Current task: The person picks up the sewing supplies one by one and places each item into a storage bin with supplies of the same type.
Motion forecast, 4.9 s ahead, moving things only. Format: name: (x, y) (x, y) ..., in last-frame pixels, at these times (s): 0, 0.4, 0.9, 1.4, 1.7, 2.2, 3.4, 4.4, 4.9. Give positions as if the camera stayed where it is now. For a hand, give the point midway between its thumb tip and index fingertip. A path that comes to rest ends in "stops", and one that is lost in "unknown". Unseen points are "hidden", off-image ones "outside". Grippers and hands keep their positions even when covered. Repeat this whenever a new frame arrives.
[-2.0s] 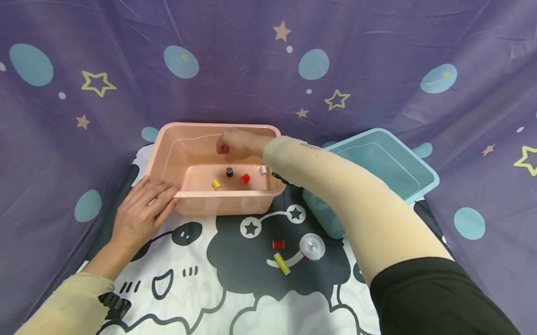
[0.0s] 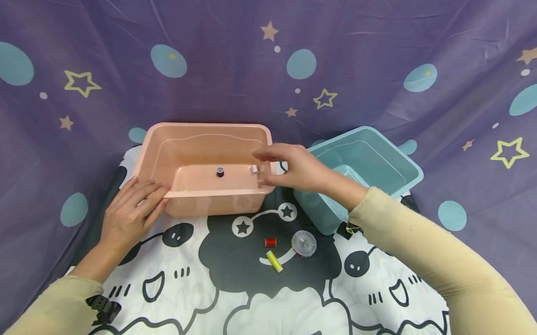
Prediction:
red thread spool: (270, 243) (270, 243) (270, 243) (270, 243) (270, 243) (270, 243) (268, 237) (265, 212) (262, 185)
right hand: (252, 168) (263, 190) (264, 217) (264, 231) (262, 237) (261, 240) (259, 238) (258, 213) (253, 185)

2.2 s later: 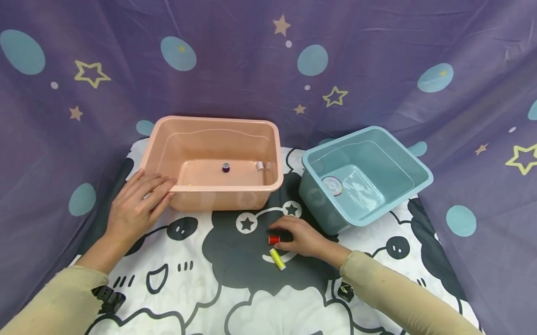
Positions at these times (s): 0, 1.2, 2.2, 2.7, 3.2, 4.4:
red thread spool: (274, 240) (272, 235) (272, 210) (269, 183) (253, 158) (209, 143)
right hand: (266, 237) (263, 236) (263, 211) (260, 182) (243, 159) (202, 145)

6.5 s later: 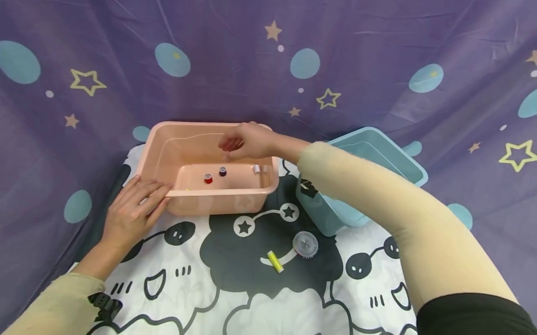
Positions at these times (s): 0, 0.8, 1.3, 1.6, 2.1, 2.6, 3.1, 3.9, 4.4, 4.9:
right hand: (215, 154) (247, 164) (258, 189) (260, 202) (259, 215) (263, 226) (263, 237) (260, 253) (262, 258) (267, 258)

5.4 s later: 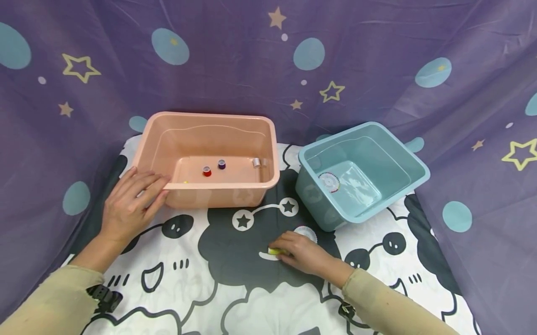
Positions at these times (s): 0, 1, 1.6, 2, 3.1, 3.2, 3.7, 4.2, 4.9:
long yellow thread spool: (276, 251) (266, 223) (263, 194) (263, 164) (227, 137) (226, 137) (226, 138) (225, 142) (249, 167)
right hand: (267, 253) (256, 225) (254, 197) (253, 166) (218, 139) (217, 139) (219, 139) (219, 142) (221, 146)

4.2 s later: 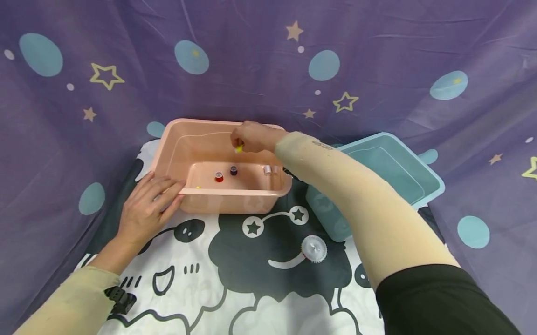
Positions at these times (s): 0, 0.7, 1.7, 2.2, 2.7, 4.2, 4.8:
long yellow thread spool: (239, 148) (261, 173) stops
left hand: (177, 189) (177, 189) (176, 189) (179, 187) (194, 183) (276, 210) (297, 227)
right hand: (233, 148) (234, 152) (243, 151) (261, 154) (283, 161) (376, 188) (397, 201)

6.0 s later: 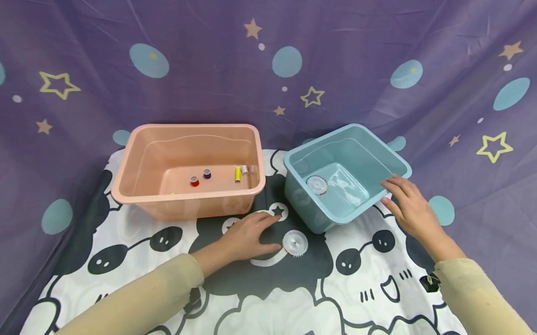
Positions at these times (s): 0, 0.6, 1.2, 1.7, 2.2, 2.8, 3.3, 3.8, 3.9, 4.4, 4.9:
left hand: (274, 233) (281, 235) (285, 234) (288, 238) (289, 241) (291, 242) (290, 242) (287, 240) (287, 239) (285, 237) (284, 234)

